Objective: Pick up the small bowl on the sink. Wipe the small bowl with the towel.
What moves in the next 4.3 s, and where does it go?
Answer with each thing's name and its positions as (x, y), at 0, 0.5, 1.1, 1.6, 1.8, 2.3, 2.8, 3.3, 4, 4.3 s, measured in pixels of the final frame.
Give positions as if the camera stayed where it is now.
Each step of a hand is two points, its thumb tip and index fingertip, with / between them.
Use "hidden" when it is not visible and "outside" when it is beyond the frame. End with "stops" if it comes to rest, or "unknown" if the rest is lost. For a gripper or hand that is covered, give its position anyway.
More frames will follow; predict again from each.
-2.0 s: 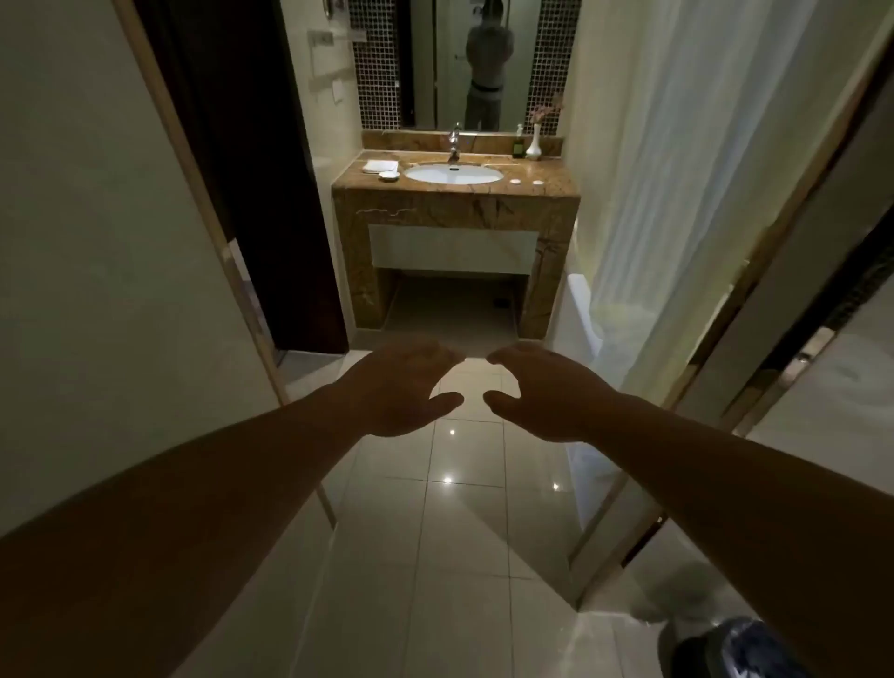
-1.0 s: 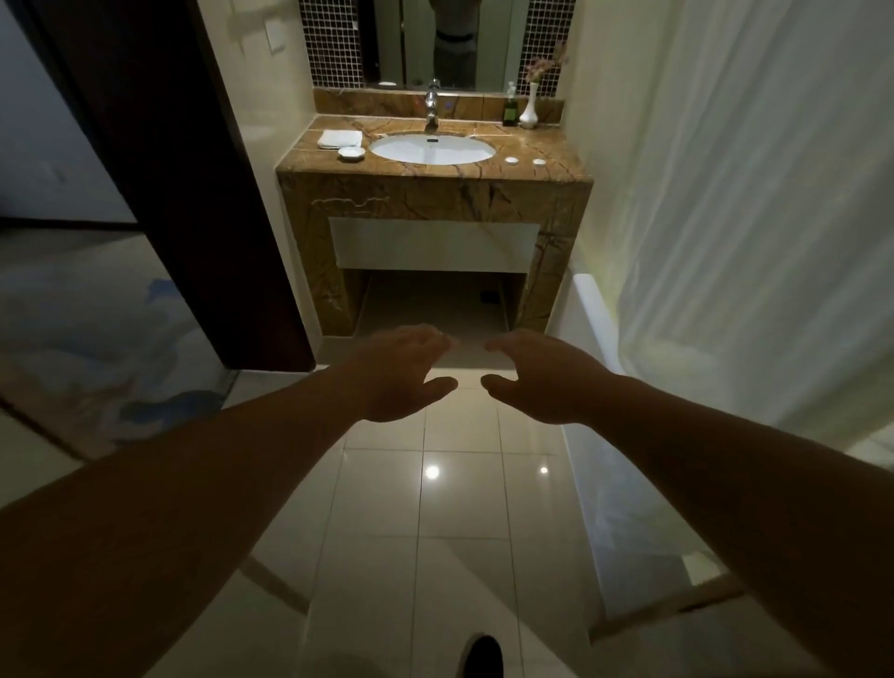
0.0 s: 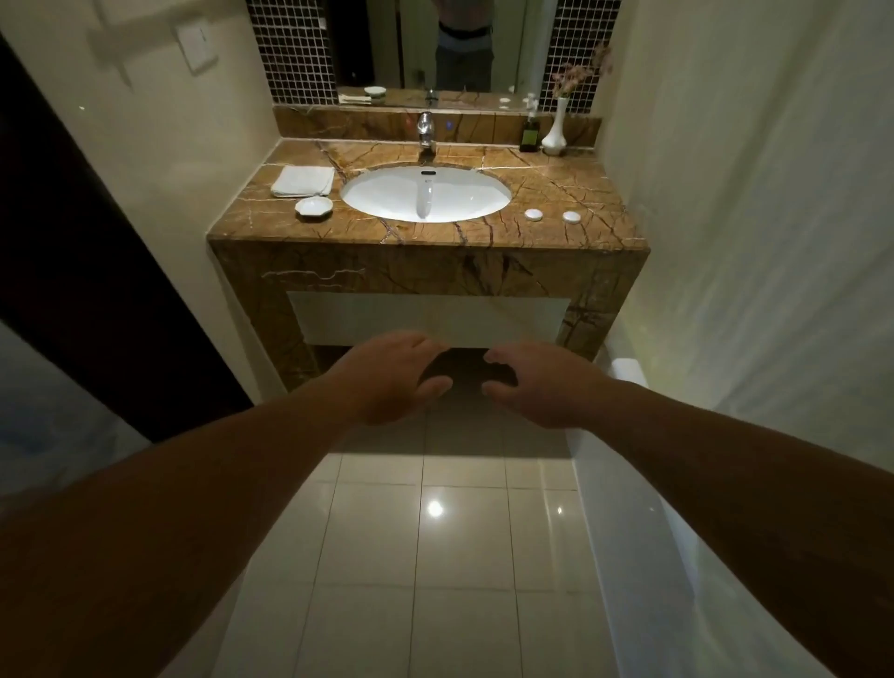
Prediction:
small white bowl: (314, 207) (314, 207) (314, 207) (314, 207) (314, 207) (314, 207) (314, 207) (315, 213) (355, 169) (371, 172)
left hand: (451, 377)/(447, 335) (470, 258)/(465, 234) (431, 185)/(428, 174) (408, 168)/(406, 160) (401, 159)/(397, 153) (360, 167)/(356, 163) (308, 188)/(308, 189) (299, 205)/(301, 209) (343, 164)/(341, 165) (361, 166)/(361, 167)
right hand: (479, 380)/(483, 346) (489, 254)/(489, 238) (440, 187)/(441, 180) (418, 166)/(419, 163) (409, 155)/(409, 154) (376, 160)/(377, 161) (340, 173)/(342, 176) (345, 182)/(347, 186) (380, 167)/(384, 170) (400, 170)/(405, 173)

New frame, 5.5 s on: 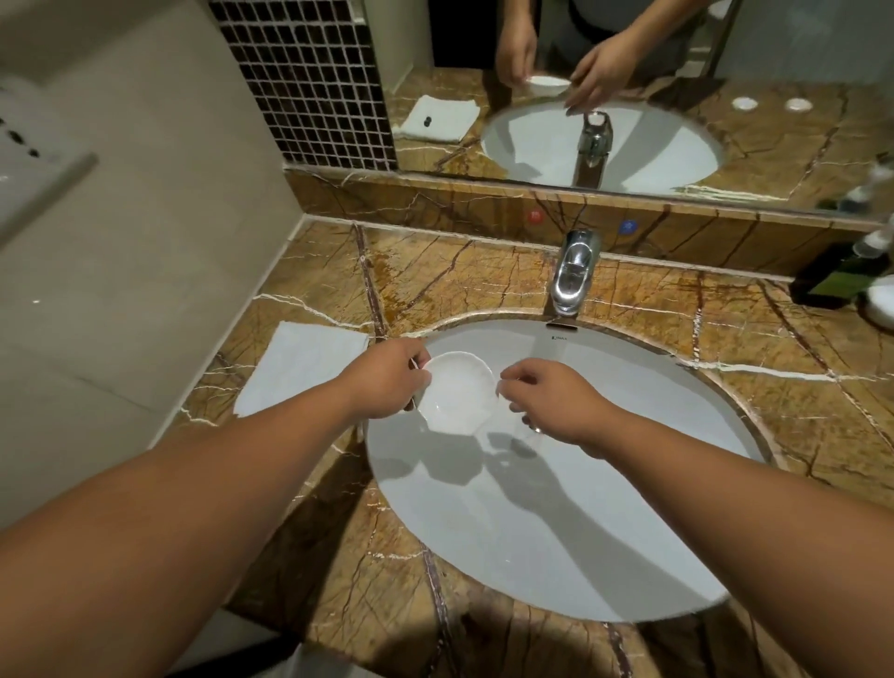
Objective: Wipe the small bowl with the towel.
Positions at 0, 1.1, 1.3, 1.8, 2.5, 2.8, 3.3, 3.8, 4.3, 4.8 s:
small white bowl: (455, 393) (375, 374) (376, 374) (376, 355) (384, 342) (386, 357) (392, 346) (390, 346) (390, 336) (387, 357)
white hand towel: (300, 368) (300, 368) (307, 372) (374, 366) (373, 355) (379, 356) (379, 349) (375, 354) (372, 352) (404, 327)
left hand: (426, 370)/(424, 377) (330, 391)/(324, 375) (324, 373)/(310, 376) (385, 369)/(374, 338) (378, 330)/(378, 299) (384, 339)/(391, 306) (386, 327)/(391, 298) (387, 326)/(391, 302) (386, 320)/(382, 306) (403, 350)/(427, 321)
right hand: (501, 381)/(500, 381) (414, 384)/(411, 374) (415, 383)/(413, 374) (409, 353)/(405, 351) (411, 365)/(393, 335) (421, 361)/(402, 353) (423, 356)/(407, 345) (424, 364)/(406, 344) (427, 356)/(408, 333) (411, 360)/(398, 348)

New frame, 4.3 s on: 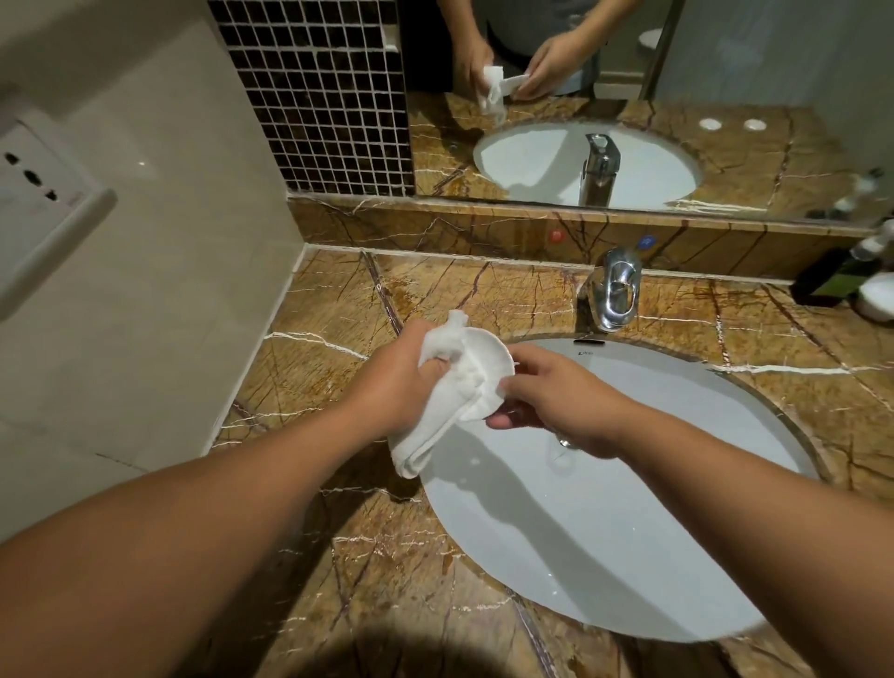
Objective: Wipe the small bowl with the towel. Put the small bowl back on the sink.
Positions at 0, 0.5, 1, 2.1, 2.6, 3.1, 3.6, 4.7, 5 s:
small white bowl: (478, 373) (476, 396) (489, 378) (454, 394) (459, 402) (464, 407) (500, 423) (720, 387) (726, 363)
white hand towel: (439, 390) (481, 362) (450, 365) (409, 403) (355, 406) (341, 401) stops
left hand: (446, 354)/(438, 339) (474, 385)/(493, 351) (444, 331)/(458, 321) (437, 329)/(446, 340) (368, 428)/(368, 386) (407, 373)/(414, 388) (485, 379)/(491, 387) (676, 372)/(686, 372) (683, 343)/(702, 349)
right hand: (501, 389)/(476, 366) (484, 394)/(465, 382) (520, 388)/(488, 372) (488, 394)/(457, 390) (500, 406)/(476, 388) (502, 418)/(480, 401) (546, 417)/(517, 403) (769, 387)/(759, 385) (773, 360)/(758, 362)

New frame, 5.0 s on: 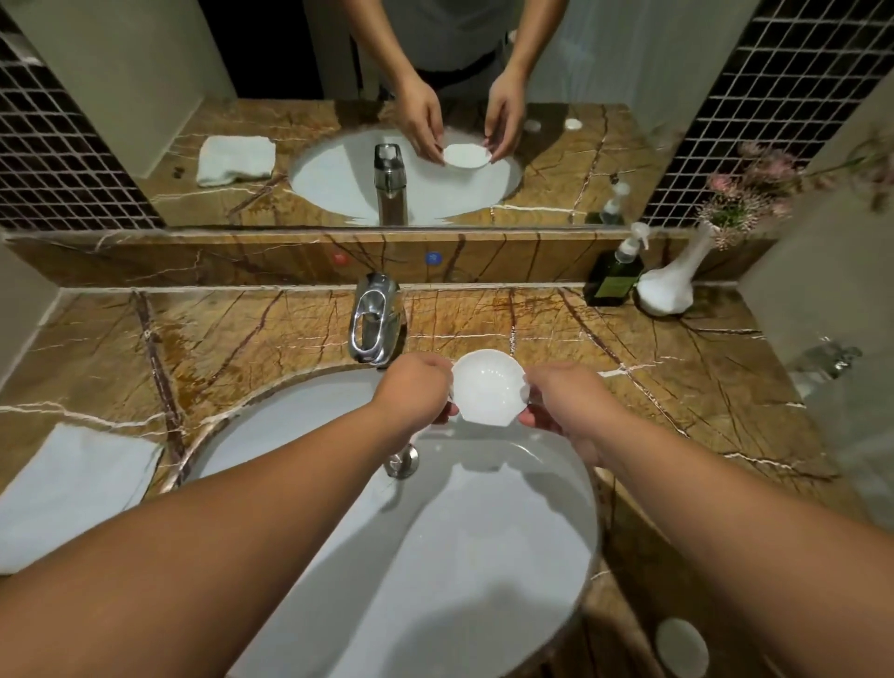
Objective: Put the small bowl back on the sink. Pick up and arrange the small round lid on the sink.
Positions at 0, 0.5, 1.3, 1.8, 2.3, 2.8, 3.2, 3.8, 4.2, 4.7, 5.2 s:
small white bowl: (489, 387) (493, 339) (490, 329) stops
small round white lid: (682, 649) (682, 649) (682, 649) (682, 649) (682, 649) (682, 649) (682, 649) (695, 650) (689, 641) (677, 651) (661, 614)
small round white lid: hidden hidden hidden (789, 662) (789, 662) (789, 662) (789, 662) (789, 662) (789, 662) (778, 659) (762, 616)
left hand: (435, 374)/(457, 377) (458, 329)/(464, 331) (464, 316)/(466, 330) (513, 395)/(498, 381) (556, 506)/(540, 472) (641, 587)/(616, 547) (693, 638)/(660, 594) (704, 674)/(678, 608) (689, 655)/(673, 603) (678, 664)/(661, 608) (671, 632)/(642, 568)
right hand: (527, 380)/(517, 382) (529, 320)/(518, 333) (540, 302)/(535, 322) (590, 385)/(593, 415) (663, 524)/(688, 575) (770, 597)/(761, 616) (810, 626)/(793, 636) (803, 635)/(787, 641) (799, 637)/(777, 613) (774, 669)/(760, 611) (743, 634)/(731, 564)

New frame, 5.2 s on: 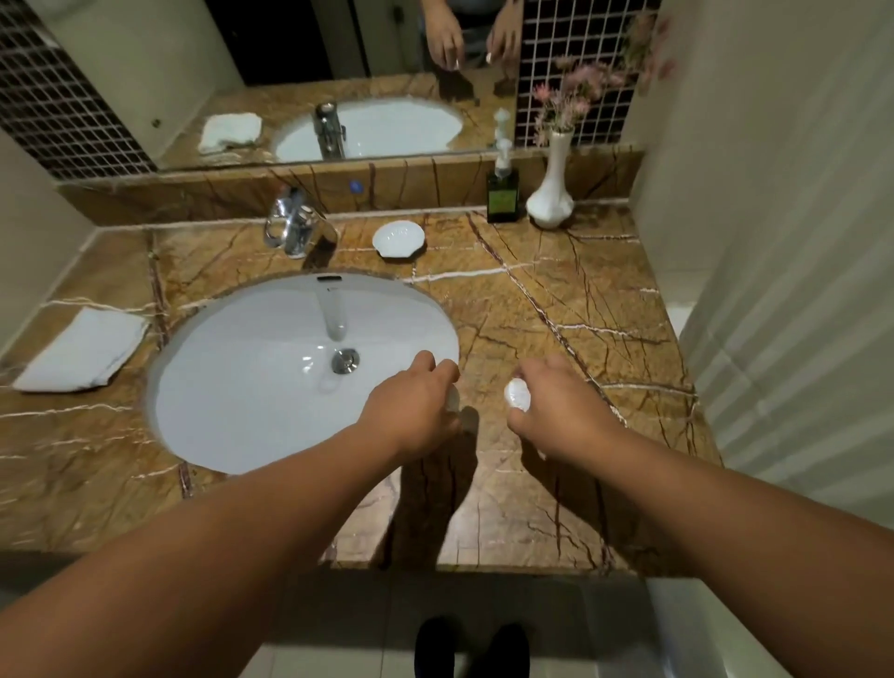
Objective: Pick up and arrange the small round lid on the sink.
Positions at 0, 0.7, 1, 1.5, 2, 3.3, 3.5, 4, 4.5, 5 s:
small round white lid: (453, 400) (372, 285) (369, 262) (387, 240) (403, 236) hidden hidden hidden hidden hidden
small round white lid: (518, 394) (406, 277) (393, 249) (421, 234) (436, 236) (388, 234) (390, 234) (392, 236) stops
left hand: (456, 410)/(450, 375) (370, 292)/(373, 270) (365, 266)/(369, 246) (386, 246)/(387, 227) (399, 239)/(400, 229) (375, 225)/(379, 199) (379, 224)/(382, 199) (383, 222)/(386, 201) (380, 225)/(382, 206) (333, 263)/(339, 235)
right hand: (506, 409)/(513, 369) (398, 289)/(403, 259) (387, 258)/(394, 233) (414, 243)/(419, 218) (430, 242)/(435, 219) (386, 237)/(387, 222) (386, 238)/(387, 223) (392, 242)/(391, 220) (387, 227)/(395, 208) (346, 249)/(355, 234)

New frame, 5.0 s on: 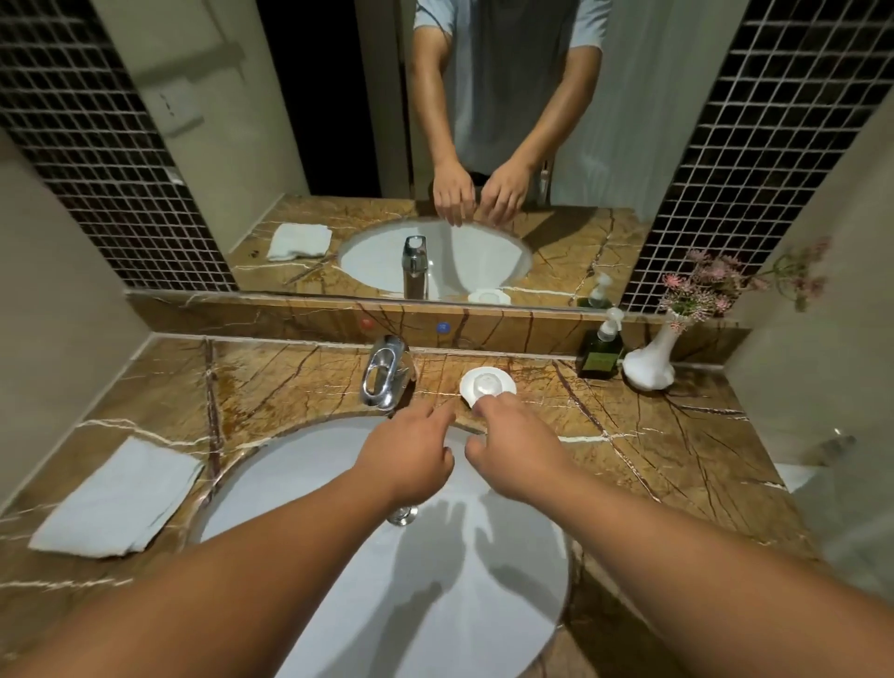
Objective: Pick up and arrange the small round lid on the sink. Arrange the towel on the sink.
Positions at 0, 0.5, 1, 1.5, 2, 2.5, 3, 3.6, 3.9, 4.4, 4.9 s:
white hand towel: (119, 499) (119, 499) (119, 499) (119, 499) (119, 499) (161, 499) (171, 484) (161, 488) (169, 491) stops
left hand: (450, 443)/(454, 405) (316, 512)/(327, 468) (286, 526)/(296, 479) (138, 510)/(145, 467) (86, 486)/(105, 449) (106, 467)/(126, 441) (107, 455)/(114, 445) (82, 475)/(104, 449) (85, 484)/(109, 443) (118, 500)/(141, 470) (131, 505)/(151, 468)
right hand: (471, 432)/(474, 409) (362, 520)/(387, 471) (322, 530)/(347, 486) (205, 505)/(232, 465) (138, 479)/(170, 459) (170, 473)/(200, 449) (183, 439)/(192, 428) (149, 484)/(159, 472) (142, 512)/(184, 467) (150, 482)/(172, 459) (193, 446)/(194, 439)

